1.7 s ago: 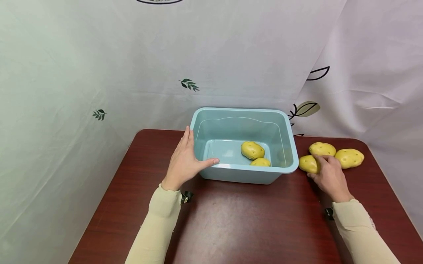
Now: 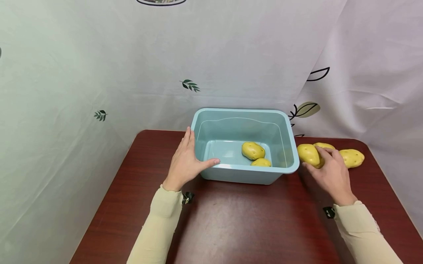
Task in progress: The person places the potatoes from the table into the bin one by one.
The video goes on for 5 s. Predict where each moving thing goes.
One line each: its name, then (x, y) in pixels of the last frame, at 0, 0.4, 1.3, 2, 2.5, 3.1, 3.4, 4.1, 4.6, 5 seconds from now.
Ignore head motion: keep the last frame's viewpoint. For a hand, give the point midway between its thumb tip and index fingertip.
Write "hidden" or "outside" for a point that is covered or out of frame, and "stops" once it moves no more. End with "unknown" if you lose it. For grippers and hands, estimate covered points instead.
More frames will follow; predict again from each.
yellow potato: (309, 155) (311, 151) (312, 147) (311, 144) (307, 142) (301, 141) (297, 141) (282, 141) (276, 142) (273, 145)
right hand: (311, 157) (314, 153) (314, 148) (314, 146) (309, 145) (302, 143) (297, 143) (283, 142) (277, 145) (273, 147)

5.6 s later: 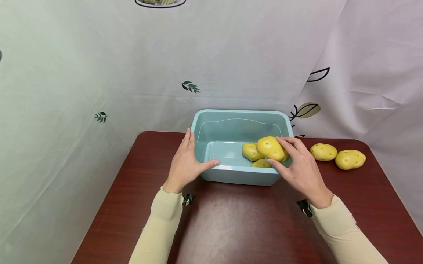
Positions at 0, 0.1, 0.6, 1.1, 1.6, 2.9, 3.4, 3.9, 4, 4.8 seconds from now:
yellow potato: (272, 149) (272, 149) (272, 150) (267, 162) stops
right hand: (273, 151) (273, 151) (272, 152) (273, 154) (279, 151) (297, 148) (303, 147) (308, 147) (308, 147) (316, 150)

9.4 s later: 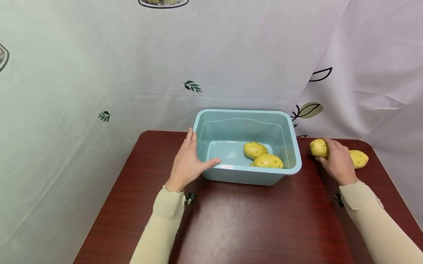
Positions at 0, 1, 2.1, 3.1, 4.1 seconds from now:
yellow potato: (320, 148) (319, 144) (317, 138) (312, 132) (304, 126)
right hand: (322, 149) (321, 146) (318, 140) (313, 133) (305, 127)

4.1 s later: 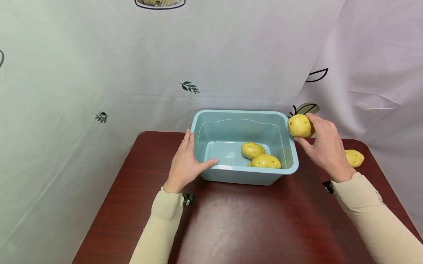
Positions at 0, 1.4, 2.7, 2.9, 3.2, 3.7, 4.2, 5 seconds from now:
yellow potato: (301, 126) (283, 124) (271, 128) (271, 128) (270, 129) (265, 143) stops
right hand: (302, 128) (282, 126) (270, 130) (270, 130) (271, 130) (277, 127) (289, 125) (306, 129)

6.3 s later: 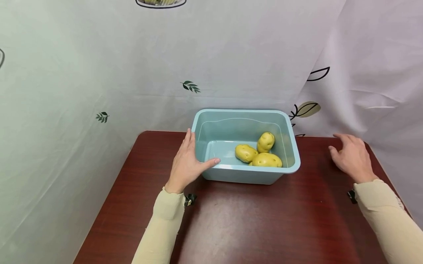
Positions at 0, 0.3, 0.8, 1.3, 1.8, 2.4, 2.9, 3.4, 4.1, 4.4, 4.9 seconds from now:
yellow potato: (350, 157) (350, 157) (350, 157) (341, 157) (341, 157) (342, 158) (342, 157) (342, 157) (342, 157) (340, 156) (340, 153)
right hand: (334, 141) (340, 146) (340, 151) (342, 157) (344, 159) (347, 159) (347, 159) (347, 159) (346, 157) (344, 157) (342, 154)

